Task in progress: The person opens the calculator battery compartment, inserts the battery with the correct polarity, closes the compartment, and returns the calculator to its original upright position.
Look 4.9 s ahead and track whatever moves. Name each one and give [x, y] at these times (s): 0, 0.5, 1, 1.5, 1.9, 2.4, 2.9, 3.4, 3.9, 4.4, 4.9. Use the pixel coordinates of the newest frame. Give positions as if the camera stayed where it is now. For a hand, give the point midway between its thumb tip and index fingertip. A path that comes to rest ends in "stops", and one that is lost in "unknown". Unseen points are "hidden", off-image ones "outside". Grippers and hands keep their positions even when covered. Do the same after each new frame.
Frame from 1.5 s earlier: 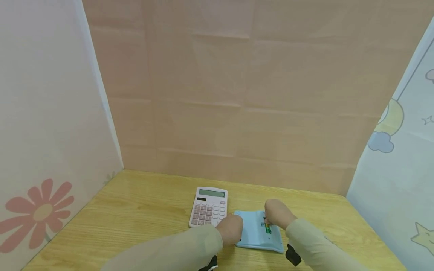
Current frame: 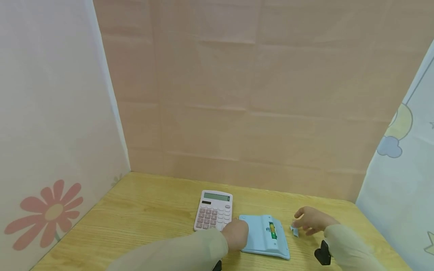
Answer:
small light blue battery cover: [295, 230] [294, 226] [294, 226] [293, 224] [277, 221] [273, 222] [273, 224] [273, 225] stops
right hand: [298, 225] [298, 231] [298, 232] [297, 230] [283, 225] [277, 226] [278, 230] [278, 231] stops

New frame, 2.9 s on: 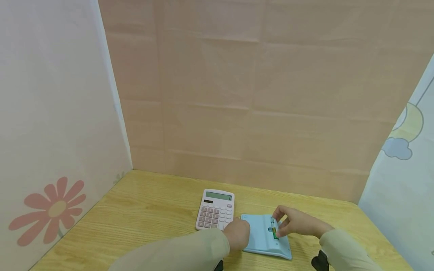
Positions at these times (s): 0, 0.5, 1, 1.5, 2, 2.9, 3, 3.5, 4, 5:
right hand: [280, 231] [280, 232] [280, 234] [279, 235] [278, 234] [278, 234] [277, 233] [278, 228] [279, 229] [289, 224]

